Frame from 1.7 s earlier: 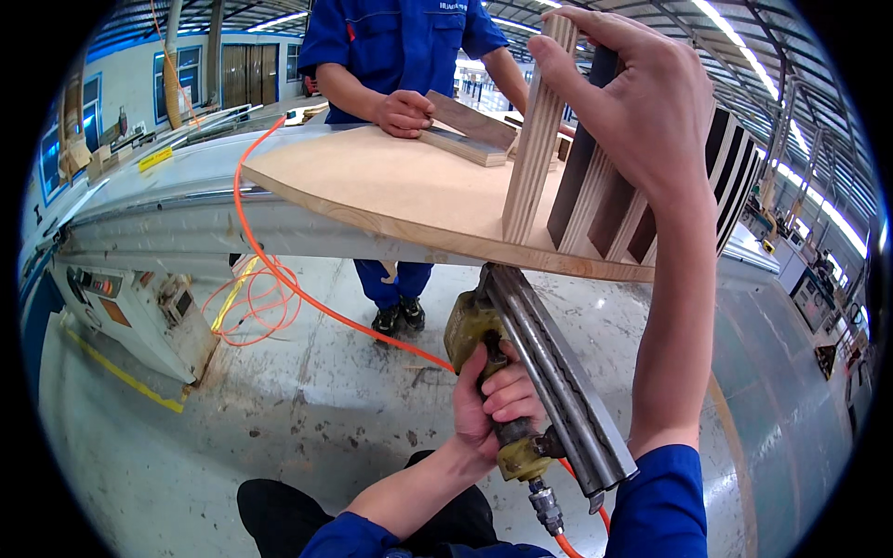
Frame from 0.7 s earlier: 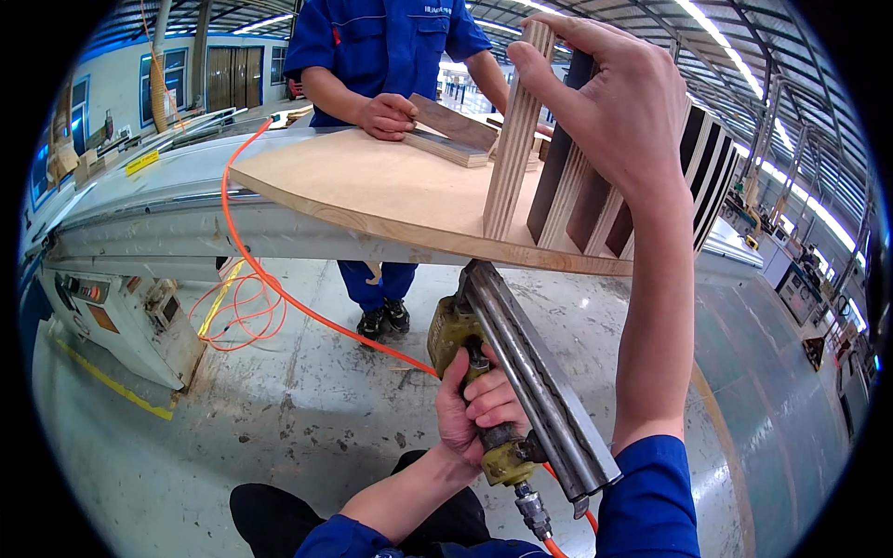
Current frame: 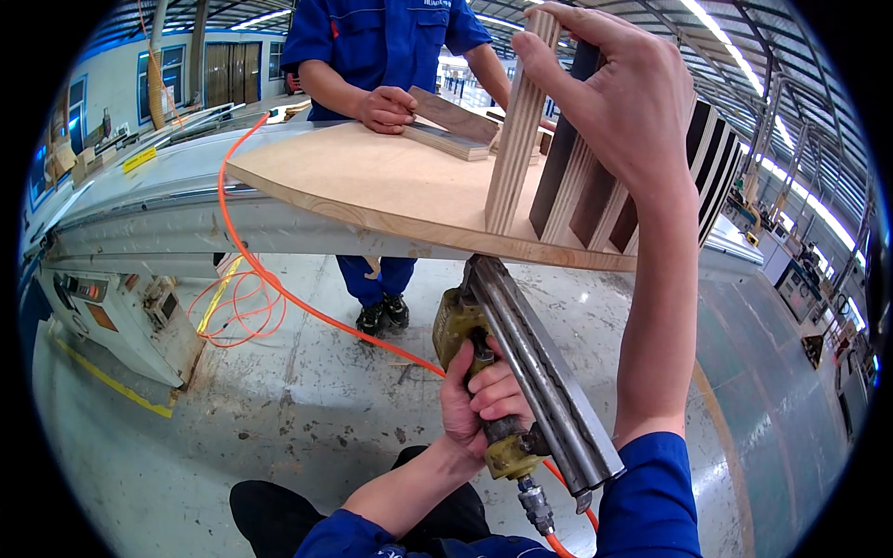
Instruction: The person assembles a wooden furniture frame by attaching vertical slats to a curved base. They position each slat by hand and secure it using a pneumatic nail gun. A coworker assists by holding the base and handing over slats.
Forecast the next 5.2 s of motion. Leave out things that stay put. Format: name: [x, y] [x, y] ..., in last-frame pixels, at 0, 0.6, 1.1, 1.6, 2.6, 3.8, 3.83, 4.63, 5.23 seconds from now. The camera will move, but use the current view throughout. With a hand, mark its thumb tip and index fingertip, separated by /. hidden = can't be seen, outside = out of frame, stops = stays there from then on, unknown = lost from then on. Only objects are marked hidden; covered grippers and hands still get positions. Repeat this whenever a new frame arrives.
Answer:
yellow pneumatic nail gun: [502, 365] [501, 372] [502, 373] [500, 374] [495, 378] [174, 164] [177, 160] [161, 166] [161, 166]
light brown plywood slat: [453, 114] [453, 114] [453, 114] [453, 114] [453, 114] [453, 114] [453, 114] [453, 114] [334, 166]
left hand: [460, 343]/[489, 342] [457, 350]/[487, 352] [460, 351]/[488, 353] [461, 349]/[488, 351] [449, 354]/[479, 352] [168, 180]/[175, 155] [168, 180]/[176, 153] [224, 101]/[228, 87] [371, 162]/[350, 160]
right hand: [498, 88]/[533, 56] [515, 48]/[546, 13] [523, 44]/[547, 16] [525, 44]/[546, 17] [523, 50]/[544, 24] [548, 66]/[562, 36] [545, 64]/[558, 35] [544, 60]/[555, 37] [533, 50]/[552, 32]

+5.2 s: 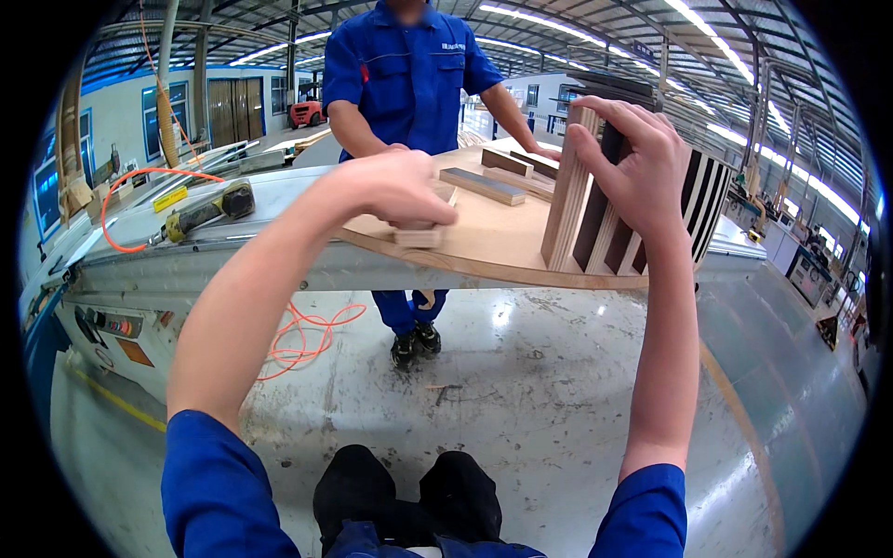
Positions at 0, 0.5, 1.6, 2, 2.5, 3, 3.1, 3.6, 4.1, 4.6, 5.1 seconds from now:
light brown plywood slat: [426, 223] [515, 162] [533, 181] [534, 179] [535, 178] [533, 178] [533, 178] [534, 178] [534, 178] [533, 179] [523, 171]
left hand: [441, 214]/[413, 209] [523, 206]/[528, 173] [518, 265]/[519, 230] [510, 268]/[515, 231] [510, 270]/[511, 232] [508, 269]/[511, 230] [508, 268]/[512, 231] [510, 270]/[509, 232] [511, 266]/[516, 226] [511, 268]/[519, 228] [521, 246]/[523, 200]
right hand: [574, 128]/[585, 106] [576, 130]/[585, 104] [529, 118]/[545, 101] [526, 120]/[546, 98] [526, 119]/[542, 92] [523, 115]/[542, 100] [523, 115]/[542, 100] [528, 115]/[545, 102] [528, 114]/[544, 102] [522, 115]/[547, 100] [515, 120]/[545, 93]

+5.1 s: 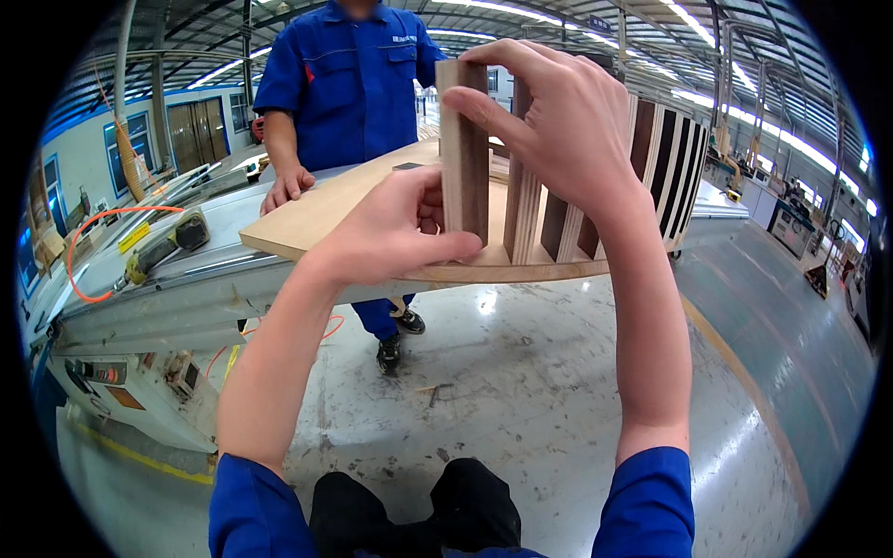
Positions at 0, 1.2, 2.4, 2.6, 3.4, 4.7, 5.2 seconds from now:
left hand: [477, 242]/[476, 189] [474, 264]/[477, 213] [471, 270]/[469, 231] [472, 271]/[467, 231] [470, 262]/[474, 223] stops

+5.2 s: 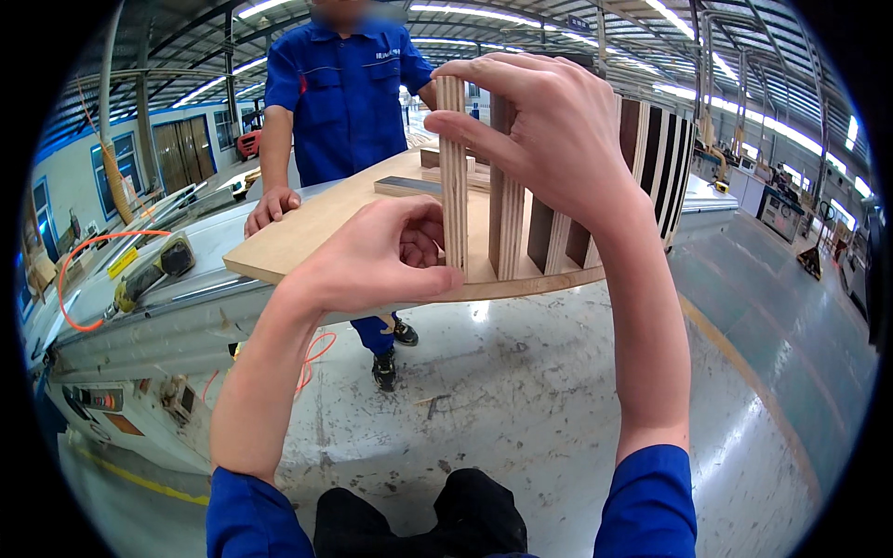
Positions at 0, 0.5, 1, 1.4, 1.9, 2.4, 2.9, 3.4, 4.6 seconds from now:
left hand: [460, 283]/[457, 240] [458, 287]/[456, 240] [451, 285]/[453, 238] [456, 283]/[455, 238] [455, 288]/[453, 241] [455, 286]/[456, 239] [458, 284]/[460, 238] [460, 288]/[459, 243] [166, 272]/[162, 249]

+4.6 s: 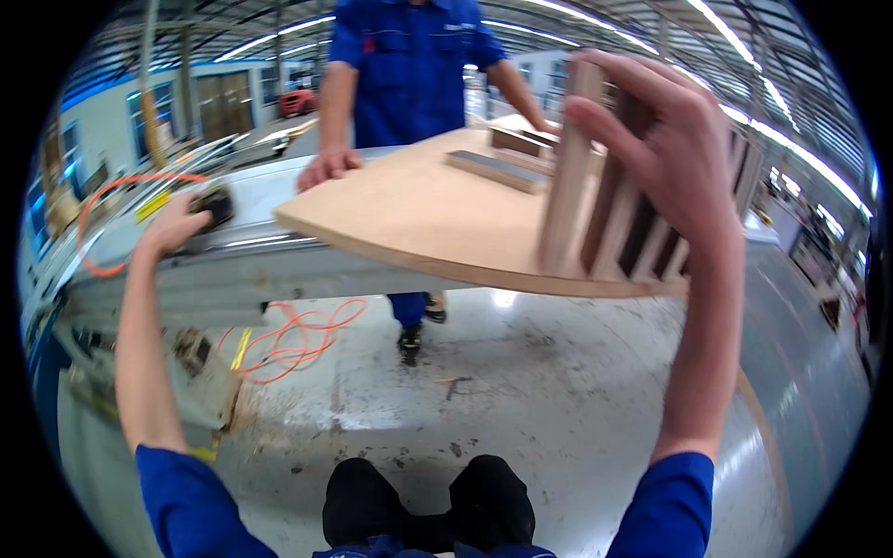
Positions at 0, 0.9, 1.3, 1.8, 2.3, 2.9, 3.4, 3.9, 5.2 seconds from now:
yellow pneumatic nail gun: [204, 211] [386, 414] [501, 399] [503, 404] [535, 396] [551, 392] stops
light brown plywood slat: [569, 167] [592, 176] [585, 172] stops
left hand: [210, 214]/[208, 190] [377, 419]/[379, 398] [457, 380]/[482, 370] [463, 389]/[491, 375] [488, 369]/[512, 363] [511, 365]/[533, 365] [511, 362]/[533, 365] [508, 363]/[530, 369] [514, 368]/[536, 373]
right hand: [569, 113]/[594, 63] [554, 151]/[582, 118] [566, 114]/[591, 66] [566, 111]/[588, 65] [566, 132]/[594, 99] [567, 112]/[594, 68] stops

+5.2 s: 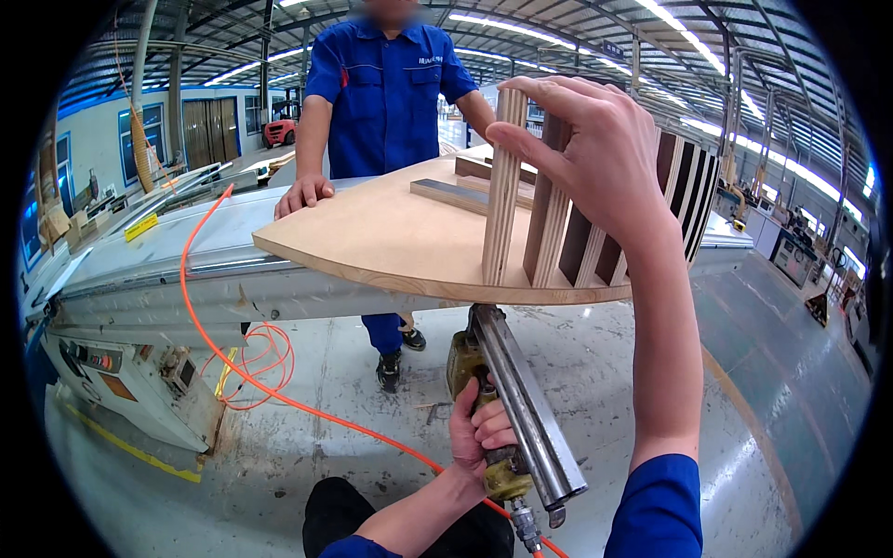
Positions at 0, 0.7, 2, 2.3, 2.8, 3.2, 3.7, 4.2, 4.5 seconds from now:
yellow pneumatic nail gun: [497, 402] [495, 408] [236, 392] [173, 261] [185, 233] [192, 227] [161, 238] stops
gray-faced plywood slat: [453, 195] [453, 195] [453, 195] [453, 195] [453, 195] [453, 195] [453, 195] [371, 221] [387, 125]
left hand: [468, 380]/[488, 383] [464, 388]/[487, 391] [234, 372]/[245, 405] [178, 286]/[168, 248] [186, 249]/[186, 224] [200, 246]/[198, 222] [377, 208]/[382, 189] [355, 238]/[339, 213] [357, 148]/[378, 164]
right hand: [488, 133]/[515, 91] [488, 136]/[515, 93] [508, 137]/[528, 95] [483, 174]/[507, 65] [484, 279]/[491, 172] [484, 293]/[509, 192] [506, 291]/[516, 211] stops

